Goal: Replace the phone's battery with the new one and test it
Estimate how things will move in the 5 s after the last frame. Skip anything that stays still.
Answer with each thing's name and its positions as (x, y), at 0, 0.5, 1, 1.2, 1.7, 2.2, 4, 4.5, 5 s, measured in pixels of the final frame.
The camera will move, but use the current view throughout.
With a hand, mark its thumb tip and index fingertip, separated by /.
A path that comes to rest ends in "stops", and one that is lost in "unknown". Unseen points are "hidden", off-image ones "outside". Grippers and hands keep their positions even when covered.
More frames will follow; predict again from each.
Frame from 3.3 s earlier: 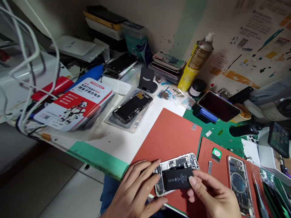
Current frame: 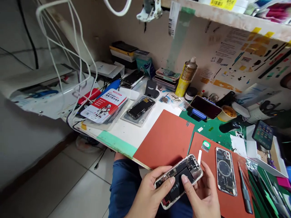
white phone body: (179, 180) (182, 182) (182, 181) (183, 181) (183, 181) (183, 182) (168, 159) stops
black phone battery: (177, 186) (181, 186) (182, 184) (183, 184) (183, 184) (183, 185) (166, 160) stops
black phone screen: (141, 108) (141, 108) (141, 108) (141, 108) (141, 108) (141, 108) (142, 107) (142, 106) (170, 135)
left hand: (174, 177)/(174, 169) (178, 180)/(179, 172) (177, 179)/(180, 170) (178, 178)/(182, 171) (177, 178)/(181, 173) (178, 177)/(181, 173) (139, 118)/(136, 105) (141, 114)/(139, 104) (153, 138)/(172, 127)
right hand: (187, 174)/(201, 163) (183, 175)/(203, 163) stops

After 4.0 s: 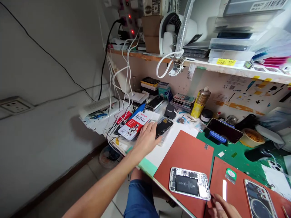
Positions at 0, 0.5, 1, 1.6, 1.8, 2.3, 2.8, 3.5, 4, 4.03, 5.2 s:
black phone screen: (163, 127) (164, 126) (194, 157) (202, 173) (191, 159) (193, 167) (190, 167) stops
left hand: (161, 137)/(159, 125) (162, 133)/(160, 124) (175, 158)/(192, 148) (188, 165)/(188, 162) (183, 160)/(182, 161) (182, 166)/(186, 167) (177, 168)/(185, 169) (176, 167)/(182, 167) stops

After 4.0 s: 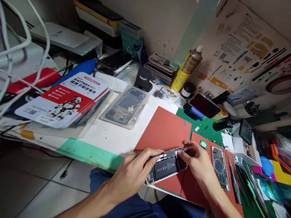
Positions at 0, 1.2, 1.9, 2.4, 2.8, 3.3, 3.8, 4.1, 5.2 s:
left hand: (155, 157)/(163, 155) (156, 156)/(163, 153) (155, 155)/(162, 154) (157, 156)/(161, 154) (157, 157)/(162, 155) (155, 160)/(167, 156) (156, 160)/(167, 157) (155, 160)/(168, 157) (154, 160)/(166, 155)
right hand: (179, 150)/(182, 144) (179, 149)/(182, 143) (179, 149)/(181, 142) (176, 161)/(175, 168) (163, 155)/(165, 161) (163, 155)/(164, 163) (165, 156)/(166, 165) (165, 156)/(165, 164) (166, 155)/(168, 164)

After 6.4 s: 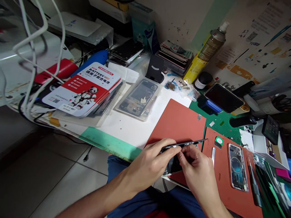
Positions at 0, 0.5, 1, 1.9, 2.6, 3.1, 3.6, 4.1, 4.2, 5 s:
white phone body: (174, 165) (174, 165) (174, 165) (174, 165) (174, 165) (174, 165) (174, 165) (174, 165) (174, 165) (186, 160)
black phone battery: (174, 165) (174, 165) (174, 165) (174, 165) (174, 165) (174, 165) (174, 165) (174, 165) (174, 165) (183, 160)
black phone screen: (184, 144) (184, 144) (184, 144) (184, 144) (183, 143) (184, 144) (184, 144) (183, 145) (183, 145) (183, 150)
left hand: (169, 151)/(181, 148) (169, 152)/(181, 149) (170, 152)/(182, 148) (169, 151)/(182, 147) (169, 151)/(181, 147) (170, 151)/(181, 148) (171, 151)/(182, 148) (171, 151)/(182, 149) (171, 151)/(182, 148) (165, 158)/(181, 158)
right hand: (179, 149)/(179, 158) (179, 149)/(180, 158) (179, 150)/(181, 160) (181, 148)/(184, 159) (181, 148)/(185, 159) (180, 148)/(183, 159) (180, 148)/(184, 158) (179, 151)/(182, 160) (179, 151)/(182, 161) (193, 169)/(177, 169)

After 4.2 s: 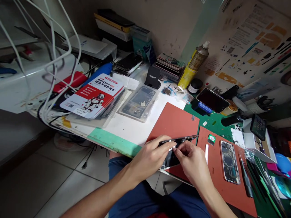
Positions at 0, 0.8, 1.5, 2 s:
white phone body: (172, 159) (180, 155) (176, 155) (180, 153)
black phone battery: (172, 159) (177, 155) hidden hidden
black phone screen: (178, 140) (177, 145) (180, 155) (185, 153)
left hand: (167, 146)/(176, 143) (162, 152)/(176, 152) (169, 165)/(178, 146) (182, 158)/(185, 140)
right hand: (175, 148)/(178, 156) (185, 158)/(173, 162) (191, 166)/(174, 171) (202, 169)/(192, 170)

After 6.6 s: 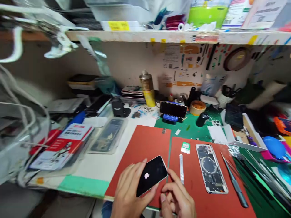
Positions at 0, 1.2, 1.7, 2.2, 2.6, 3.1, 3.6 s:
white phone body: (151, 176) (135, 153) stops
black phone screen: (151, 175) (135, 152) stops
phone back housing with charging coil: (211, 168) (210, 168) (193, 181) (173, 172) (169, 176) (169, 177) (167, 178)
left hand: (149, 181)/(145, 162) (146, 182)/(143, 162) (175, 166)/(198, 169) (163, 161)/(184, 164) (161, 161)/(180, 164) (160, 167)/(180, 170) (160, 180)/(176, 170)
right hand: (163, 191)/(159, 197) (205, 183)/(219, 176) (191, 204)/(206, 200) (191, 197)/(190, 193) (185, 197)/(180, 193) (175, 197)/(176, 189) (172, 191)/(170, 185)

